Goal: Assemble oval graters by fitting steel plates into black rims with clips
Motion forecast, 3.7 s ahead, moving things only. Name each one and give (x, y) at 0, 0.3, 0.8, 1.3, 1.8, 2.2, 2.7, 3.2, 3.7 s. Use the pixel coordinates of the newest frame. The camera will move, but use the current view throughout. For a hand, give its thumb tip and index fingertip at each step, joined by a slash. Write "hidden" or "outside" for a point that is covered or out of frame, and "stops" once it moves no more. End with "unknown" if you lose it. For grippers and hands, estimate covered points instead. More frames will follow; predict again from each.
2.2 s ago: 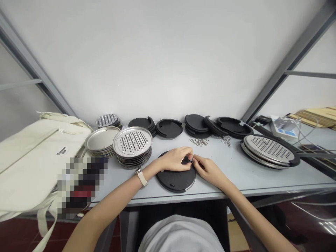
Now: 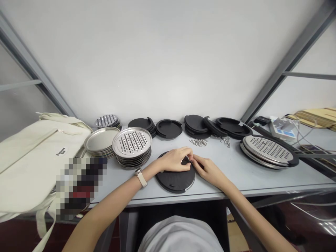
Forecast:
left hand: (189, 164)/(191, 161) (188, 164)/(191, 160) (189, 164)/(191, 160) (189, 165)/(192, 161) (189, 164)/(195, 159) (190, 162)/(196, 155) stops

